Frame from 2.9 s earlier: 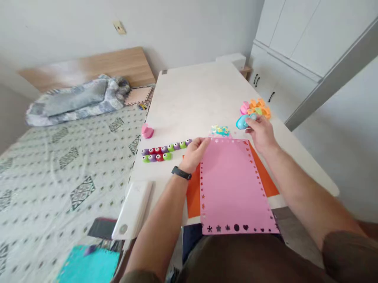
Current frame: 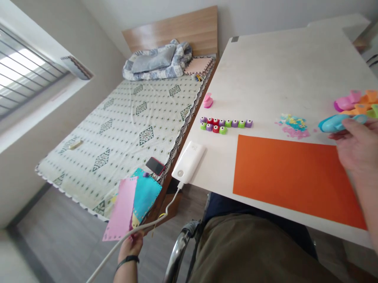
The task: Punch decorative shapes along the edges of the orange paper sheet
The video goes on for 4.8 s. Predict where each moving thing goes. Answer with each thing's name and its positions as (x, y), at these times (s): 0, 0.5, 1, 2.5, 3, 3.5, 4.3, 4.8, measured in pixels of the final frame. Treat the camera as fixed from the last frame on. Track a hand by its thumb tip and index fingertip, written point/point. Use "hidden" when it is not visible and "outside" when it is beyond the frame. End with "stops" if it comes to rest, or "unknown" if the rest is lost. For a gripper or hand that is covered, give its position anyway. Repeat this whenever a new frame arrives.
pink punched paper sheet: hidden (131, 198) (151, 189) stops
blue craft punch: hidden hidden (334, 122) (360, 117) (361, 116) (360, 116) (359, 117) (365, 116)
yellow paper sheet: hidden hidden hidden (286, 204) (286, 204) (290, 143) (301, 145) (275, 196)

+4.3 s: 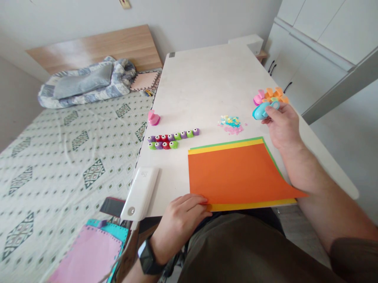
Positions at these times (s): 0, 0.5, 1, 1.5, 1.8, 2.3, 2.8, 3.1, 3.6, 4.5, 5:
blue craft punch: (262, 112) (264, 111) (263, 111) (240, 127) (239, 128) (242, 127) (236, 121) (230, 122) (228, 123) (225, 133) (225, 134)
orange paper sheet: (236, 175) (238, 177) (237, 176) (240, 178) (241, 179) (242, 176) (254, 173) (253, 172) (250, 171) stops
yellow paper sheet: (230, 145) (219, 201) stops
left hand: (209, 212)/(210, 210) (205, 208)/(211, 200) (210, 208)/(204, 187) (205, 192)/(195, 175) (201, 169)/(191, 160) (204, 156)/(203, 163) (221, 149)/(218, 155) (227, 142)/(221, 150) (225, 143)/(222, 153) stops
right hand: (267, 106)/(272, 108) (269, 105)/(273, 108) (268, 107)/(271, 108) (242, 124)/(245, 122) (241, 126)/(242, 122) (245, 124)/(242, 121) (236, 117)/(235, 115) (231, 118)/(230, 119) (233, 118)/(230, 119) (227, 129)/(225, 126) (227, 129)/(225, 126)

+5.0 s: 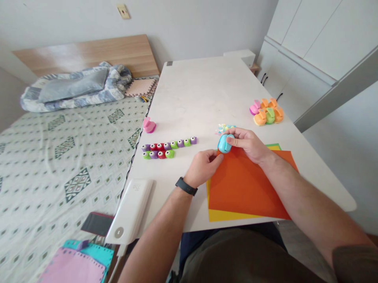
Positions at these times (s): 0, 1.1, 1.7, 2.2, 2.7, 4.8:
blue craft punch: (224, 144) (224, 145) (238, 126) (275, 117) (296, 114) (277, 104)
orange paper sheet: (249, 182) (250, 182) (250, 182) (257, 183) (257, 183) (257, 186)
right hand: (226, 140)/(224, 136) (224, 140)/(223, 136) (242, 121)/(241, 119) (279, 109)/(276, 112) (301, 106)/(299, 106) unknown

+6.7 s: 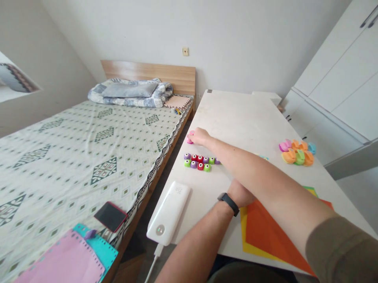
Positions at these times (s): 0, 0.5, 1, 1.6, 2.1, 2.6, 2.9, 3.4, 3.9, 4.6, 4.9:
orange paper sheet: (284, 230) (275, 232) (281, 228) (289, 223) (287, 219) (287, 216) stops
pink craft punch: (191, 138) (190, 136) (194, 131) (270, 154) (275, 166) (274, 168) (274, 166) stops
right hand: (186, 138)/(193, 135) (187, 135)/(193, 133) (193, 131)/(197, 131) (275, 149)/(269, 146) (279, 164)/(270, 159) (279, 165)/(270, 161) (281, 163)/(271, 160) (282, 163)/(273, 163) (285, 164)/(274, 161) stops

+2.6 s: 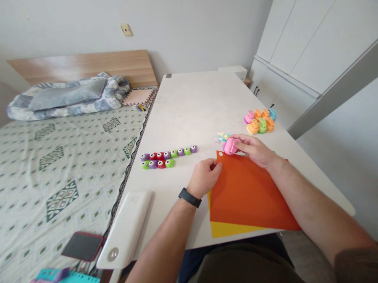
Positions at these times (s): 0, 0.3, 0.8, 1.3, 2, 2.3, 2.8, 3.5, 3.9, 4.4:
right hand: (235, 142)/(229, 140) (236, 140)/(229, 139) (237, 139)/(231, 141) (239, 139)/(232, 139) (239, 141)/(231, 138) (238, 142)/(231, 138) (235, 146)/(229, 148) (234, 146)/(228, 146) (234, 146)/(228, 147) (233, 146)/(230, 151)

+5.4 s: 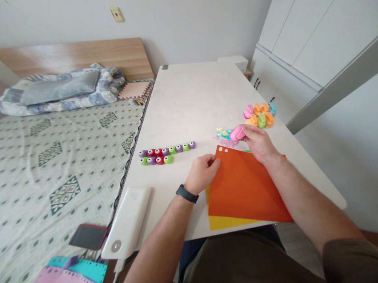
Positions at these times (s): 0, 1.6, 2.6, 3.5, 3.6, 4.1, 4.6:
orange paper sheet: (247, 186) (266, 202) (267, 205) (263, 200) (263, 197) (256, 198) (253, 197)
pink craft punch: (238, 134) (281, 127) (277, 122) stops
left hand: (221, 159)/(220, 168) (226, 178)/(218, 183) (227, 184)/(218, 187) (225, 178)/(217, 182) (224, 175)/(216, 181) (221, 168)/(219, 167) (217, 169)/(214, 166)
right hand: (245, 127)/(241, 136) (285, 120)/(282, 124) unknown

